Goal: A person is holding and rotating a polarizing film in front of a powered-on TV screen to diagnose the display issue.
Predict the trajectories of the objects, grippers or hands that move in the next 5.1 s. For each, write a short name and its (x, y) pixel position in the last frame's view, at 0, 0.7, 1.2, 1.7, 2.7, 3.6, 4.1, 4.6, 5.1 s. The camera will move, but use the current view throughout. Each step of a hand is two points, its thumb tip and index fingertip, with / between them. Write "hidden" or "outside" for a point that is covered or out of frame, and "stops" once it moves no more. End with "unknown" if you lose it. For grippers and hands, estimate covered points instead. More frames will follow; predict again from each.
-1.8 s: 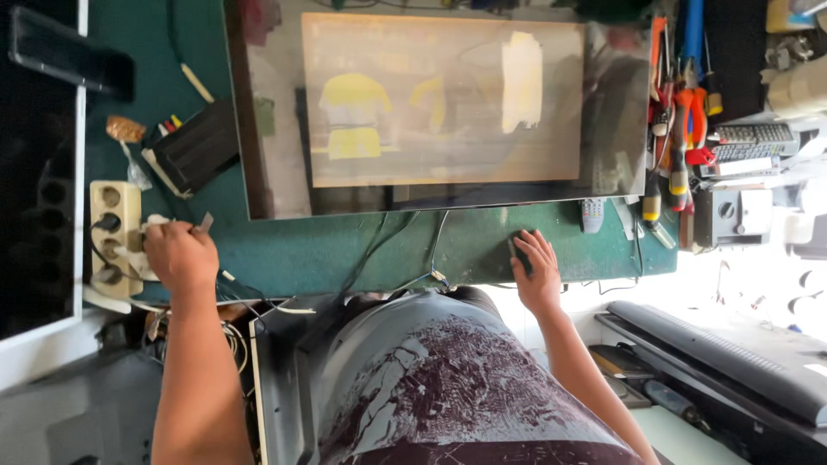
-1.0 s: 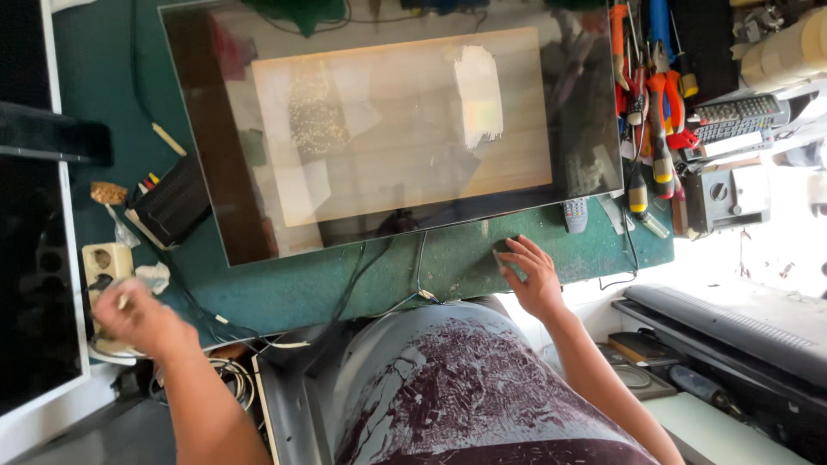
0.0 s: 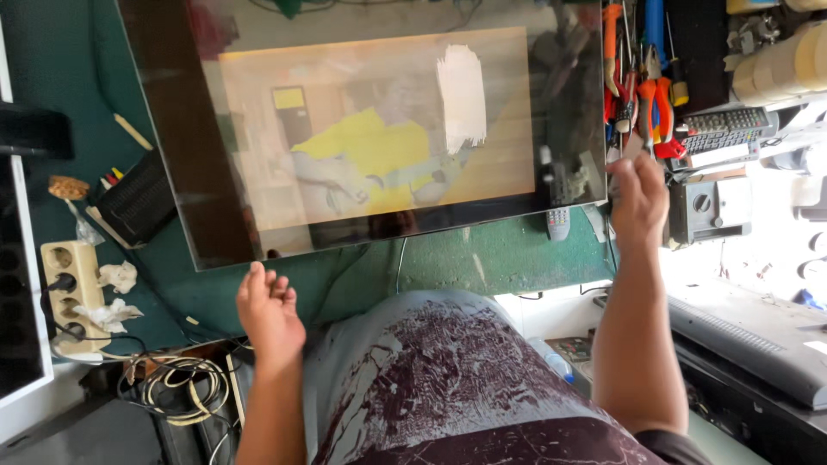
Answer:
large tinted polarizing sheet: (377, 114) (364, 149) (356, 163) (352, 153) (360, 144) (357, 139) (360, 158) (366, 174) (366, 174)
small metal blade: (632, 147) (615, 163) (607, 184) (594, 217) (557, 276) (566, 266) (595, 213) (601, 159) (601, 139)
left hand: (254, 262)/(259, 271) (246, 295)/(236, 306) (238, 310)/(230, 322) (205, 288)/(192, 295) (161, 200)/(155, 200) (167, 216)/(148, 210) (217, 284)/(201, 291) (261, 329)/(252, 338) (279, 341)/(271, 351)
right hand: (622, 161)/(608, 170) (609, 176)/(594, 183) (601, 195)/(587, 204) (589, 228)/(577, 238) (550, 288)/(543, 300) (561, 272)/(547, 280) (589, 222)/(576, 227) (594, 169)/(581, 174) (595, 149)/(582, 158)

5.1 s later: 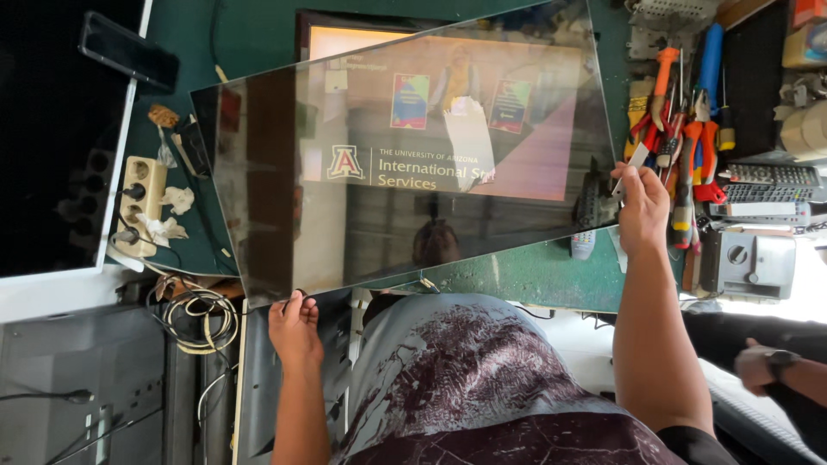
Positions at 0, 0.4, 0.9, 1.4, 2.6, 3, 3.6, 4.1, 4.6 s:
small metal blade: (637, 158) (636, 145) (633, 130) (636, 115) (636, 197) stops
left hand: (297, 291)/(287, 300) (309, 304)/(303, 313) (316, 316)/(315, 320) (323, 322)/(323, 329) (280, 255)/(279, 257) (274, 240)/(254, 238) (272, 239)/(256, 236) (272, 239)/(258, 236) (293, 243)/(287, 241)
right hand: (630, 165)/(616, 174) (630, 154)/(616, 163) (627, 142)/(613, 148) (628, 128)/(613, 136) (629, 204)/(611, 209) (624, 212)/(606, 216) stops

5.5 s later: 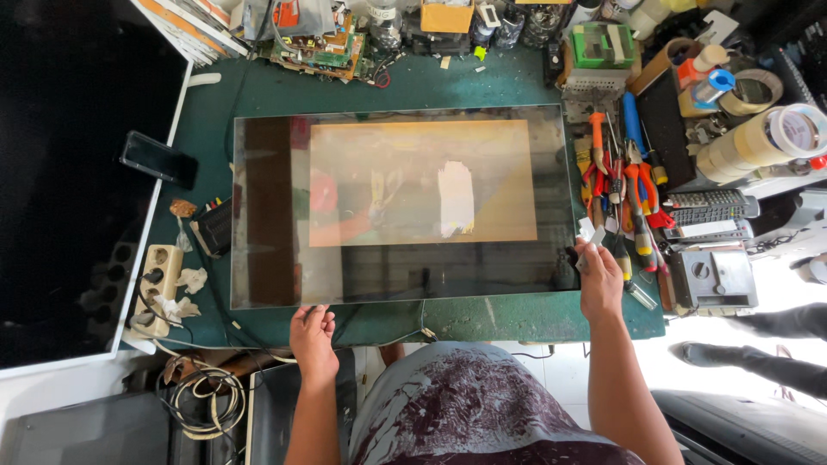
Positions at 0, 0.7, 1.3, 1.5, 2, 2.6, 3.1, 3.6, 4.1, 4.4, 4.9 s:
small metal blade: (597, 236) (598, 240) (598, 239) (597, 242) (587, 268) (563, 319) (538, 340) (529, 344) (531, 340) (537, 337) (559, 306)
left hand: (320, 307)/(309, 307) (323, 307)/(314, 305) (321, 306)/(313, 305) (321, 304)/(310, 303) (307, 285)/(296, 283) (290, 254)/(279, 245) (283, 230)/(273, 220) (287, 212)/(279, 201) (285, 203)/(280, 199) (289, 211)/(280, 208) (290, 252)/(275, 252)
right hand: (590, 244)/(578, 248) (593, 247)/(582, 253) (593, 246)/(582, 254) (591, 249)/(579, 253) (582, 275)/(570, 281) (556, 327)/(544, 336) (532, 348)/(520, 356) (525, 353)/(514, 359) (526, 349)/(513, 352) (531, 347)/(519, 349) (553, 314)/(539, 317)

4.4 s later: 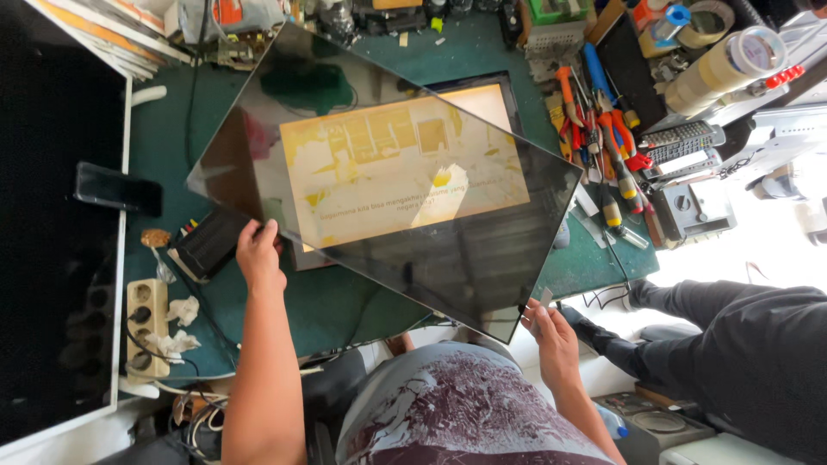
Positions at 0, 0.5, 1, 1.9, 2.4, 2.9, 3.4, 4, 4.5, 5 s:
large tinted polarizing sheet: (388, 183) (377, 188) (379, 188) (381, 187) (381, 187) (383, 195) (383, 205) (386, 205) (391, 207) (391, 211)
small metal blade: (544, 298) (560, 264) (572, 220) (588, 207) (603, 227) (604, 213) (598, 181) (593, 162) (590, 139) (571, 99)
left hand: (270, 221)/(259, 219) (280, 263)/(264, 266) (303, 286)/(291, 293) (305, 298)/(302, 303) (257, 307)/(254, 314) (269, 328)/(257, 337) (303, 368)/(304, 379) (321, 373)/(316, 386) (350, 386)/(344, 398) (386, 404)/(377, 397)
right hand: (541, 309)/(529, 313) (556, 273)/(543, 279) (568, 232)/(557, 237) (582, 214)/(574, 222) (592, 233)/(589, 243) (591, 220)/(589, 228) (586, 187)/(586, 198) (580, 170)/(581, 181) (579, 145)/(571, 155) (564, 112)/(553, 120)

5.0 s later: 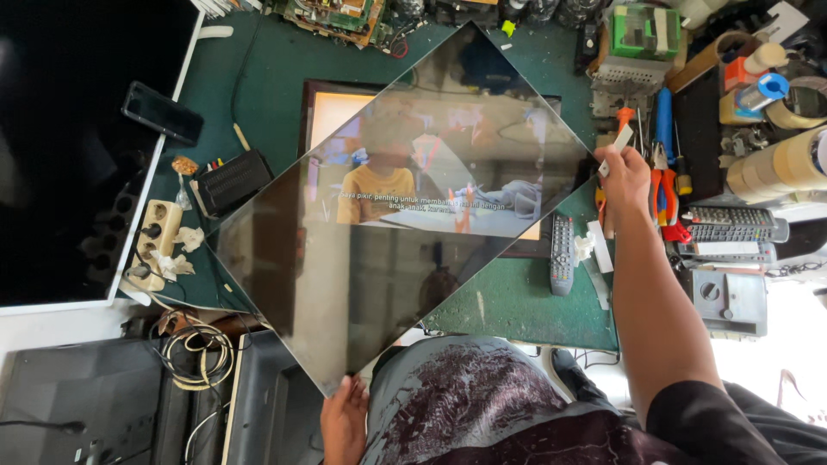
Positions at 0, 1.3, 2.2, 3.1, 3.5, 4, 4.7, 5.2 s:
large tinted polarizing sheet: (403, 201) (420, 209) (421, 215) (418, 217) (415, 216) (417, 218) (417, 220) (424, 222)
small metal blade: (622, 139) (565, 235) (532, 298) (535, 286) (532, 282) (534, 283) (532, 287) (520, 307)
left hand: (345, 379)/(342, 370) (419, 407)/(405, 402) (312, 339)/(312, 355) (331, 360)/(331, 368) (339, 366)/(336, 367) (339, 367)/(340, 370) (336, 368)/(335, 370) (306, 347)/(308, 347)
right hand: (609, 152)/(595, 157) (564, 245)/(558, 248) (507, 299)/(509, 296) (511, 290)/(512, 292) (510, 287)/(509, 286) (510, 288)/(510, 288) (510, 293)/(510, 294) (499, 314)/(498, 314)

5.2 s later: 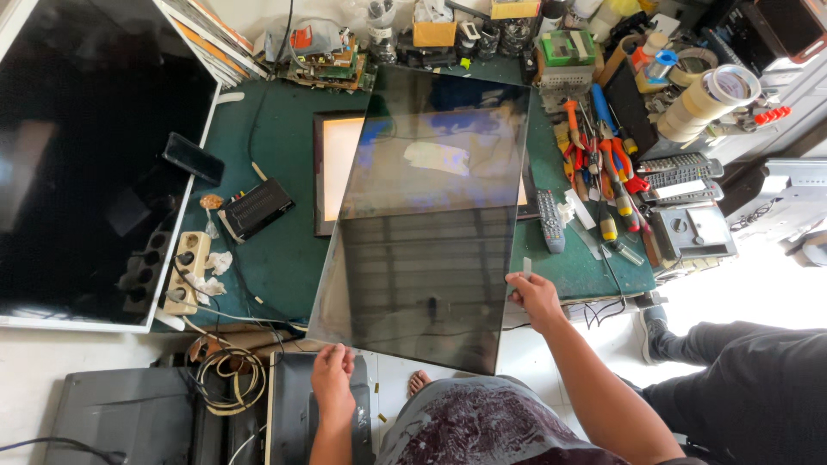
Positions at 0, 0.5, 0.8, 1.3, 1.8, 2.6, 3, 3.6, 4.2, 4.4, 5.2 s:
small metal blade: (526, 266) (521, 275) (521, 274) (501, 286) (497, 287) (551, 227) (540, 218) (484, 204) (432, 154) (416, 190) (447, 192)
left hand: (338, 346)/(339, 347) (354, 344)/(353, 344) (384, 354)/(383, 354) (351, 343)/(348, 338) (356, 346)/(341, 337) (325, 330)/(313, 320) (346, 352)/(331, 345) (379, 369)/(367, 369) (378, 375)/(365, 375) stops
right hand: (509, 276)/(508, 279) (503, 283)/(502, 288) (503, 283)/(502, 286) (485, 298)/(485, 301) (480, 298)/(481, 301) (534, 230)/(534, 235) (523, 221)/(523, 218) (476, 214)/(487, 186) (433, 162)/(436, 133) (421, 199)/(417, 175) (449, 205)/(445, 176)

